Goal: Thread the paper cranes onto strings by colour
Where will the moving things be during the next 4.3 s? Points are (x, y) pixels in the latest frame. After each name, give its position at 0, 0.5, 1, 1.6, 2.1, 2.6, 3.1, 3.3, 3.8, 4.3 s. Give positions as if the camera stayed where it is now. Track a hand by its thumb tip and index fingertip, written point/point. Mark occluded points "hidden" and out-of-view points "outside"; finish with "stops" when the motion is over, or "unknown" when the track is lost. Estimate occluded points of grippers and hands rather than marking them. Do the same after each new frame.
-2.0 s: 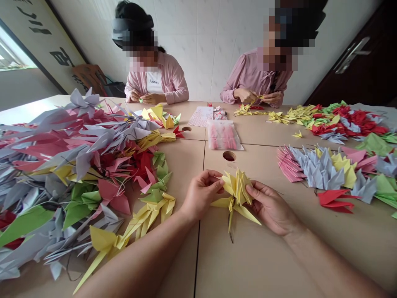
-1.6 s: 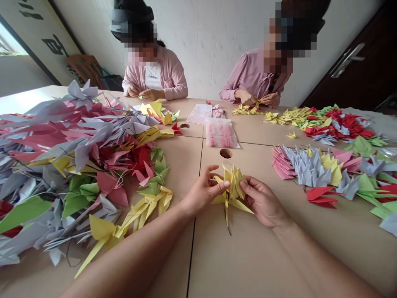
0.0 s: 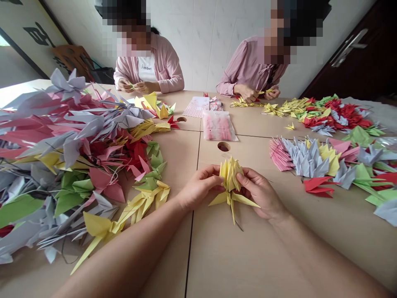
string of yellow paper cranes: (230, 179) (235, 178) (242, 170) (243, 170) (241, 170) (241, 169) stops
left hand: (227, 178)/(229, 174) (229, 172)/(225, 176) (230, 184)/(229, 180) (234, 188)/(234, 183) (225, 179)/(226, 169) (217, 172)/(219, 170) (229, 179)/(232, 180) (228, 178)/(229, 173) (219, 177)/(219, 168) (218, 179)/(221, 169)
right hand: (237, 175)/(233, 173) (237, 174)/(234, 173) (248, 165)/(244, 165) (249, 165)/(243, 164) (247, 166)/(242, 164) (249, 168)/(244, 163) (250, 166)/(246, 163) (251, 166)/(243, 162) stops

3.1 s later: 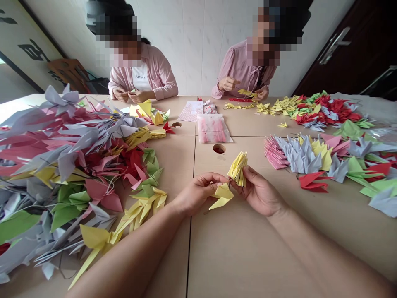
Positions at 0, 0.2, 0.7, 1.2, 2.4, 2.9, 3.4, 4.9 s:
left hand: (224, 182)/(227, 182) (222, 181)/(224, 175) (214, 180)/(214, 171) (214, 182)/(217, 171) (216, 176)/(220, 171) (214, 175)/(218, 185) (230, 197)/(237, 201) (225, 182)/(218, 178)

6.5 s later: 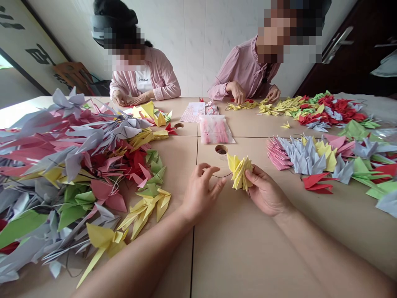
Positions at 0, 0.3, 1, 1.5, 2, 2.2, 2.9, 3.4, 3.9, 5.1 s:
string of yellow paper cranes: (240, 172) (225, 182) (226, 181) (228, 182) (227, 181) (226, 182) (223, 181) (223, 182) (224, 187) (226, 188)
left hand: (223, 179)/(221, 173) (220, 173)/(221, 181) (222, 184)/(227, 183) (224, 190)/(230, 183) (222, 187)/(226, 185) (222, 189)/(225, 183) (222, 189)/(226, 180) (223, 191)/(221, 188) (224, 194)/(219, 194) (224, 194)/(219, 196)
right hand: (245, 170)/(242, 169) (228, 187)/(225, 185) (227, 185)/(222, 177) (228, 187)/(225, 184) (228, 186)/(227, 185) (227, 187)/(222, 180) (228, 187)/(221, 171) (227, 188)/(223, 186) (228, 191)/(228, 193) (227, 192)/(229, 195)

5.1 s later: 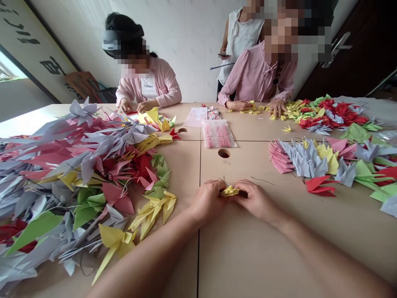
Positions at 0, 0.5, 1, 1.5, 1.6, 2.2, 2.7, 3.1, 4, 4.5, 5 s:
string of yellow paper cranes: (230, 190) (231, 182) (221, 183) (222, 181) (223, 181) (223, 180) (222, 181) (224, 184) (230, 184) (227, 181) (222, 183)
left hand: (228, 196)/(223, 198) (242, 193)/(238, 178) (223, 181)/(228, 175) (223, 180)/(231, 175) (223, 179)/(232, 175) (228, 181)/(233, 176) (225, 175)/(233, 175) (230, 179)/(233, 178) (225, 190)/(232, 187) (229, 191)/(228, 187) (230, 187)/(232, 179)
right hand: (230, 194)/(232, 197) (232, 190)/(237, 189) (231, 185)/(228, 183) (233, 184)/(230, 179) (230, 187)/(228, 176) (230, 189)/(228, 175) (230, 189)/(228, 173) (221, 201)/(225, 174) (231, 189)/(230, 188) (229, 189)/(229, 186) (225, 194)/(226, 185)

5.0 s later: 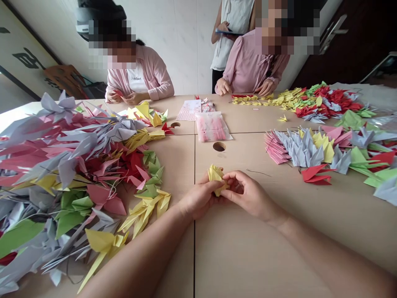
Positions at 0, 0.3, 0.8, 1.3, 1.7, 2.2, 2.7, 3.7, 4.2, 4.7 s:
string of yellow paper cranes: (217, 178) (220, 176) (220, 174) (217, 172) stops
left hand: (226, 183)/(228, 173) (220, 180)/(226, 170) (220, 175)/(226, 171) (219, 174)/(222, 168) (217, 170)/(221, 168) (217, 170)/(221, 168) (218, 177)/(219, 170) (214, 169)/(211, 162) (218, 175)/(214, 170) (223, 179)/(218, 174)
right hand: (221, 189)/(221, 180) (225, 184)/(228, 184) (230, 180)/(233, 181) (230, 177)/(229, 171) (226, 181)/(225, 174) (227, 184)/(226, 181) (229, 186)/(229, 187) (228, 189)/(227, 190) (229, 186)/(227, 186) (228, 184)/(227, 184)

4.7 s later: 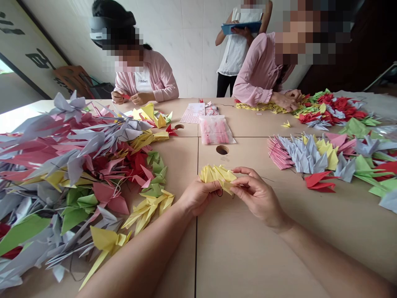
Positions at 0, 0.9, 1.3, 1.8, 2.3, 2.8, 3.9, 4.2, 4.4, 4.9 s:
string of yellow paper cranes: (218, 176) (220, 173) (219, 175) (220, 174) (216, 172) (221, 174) (225, 176) (227, 176) (227, 174) (223, 176)
left hand: (227, 182)/(222, 177) (214, 166)/(222, 168) (217, 167)/(225, 174) (208, 163)/(209, 164) (211, 164)/(211, 164) (220, 171)/(216, 172) (229, 182)/(223, 177) (230, 183)/(224, 177) (214, 170)/(219, 167) (219, 173)/(222, 170)
right hand: (232, 188)/(231, 187) (233, 182)/(236, 173) (231, 185)/(231, 184) (236, 183)/(233, 179) (234, 186)/(232, 186) (235, 186)/(231, 184) (234, 182)/(228, 178) (234, 181)/(229, 176) (235, 180)/(230, 174) (234, 183)/(231, 182)

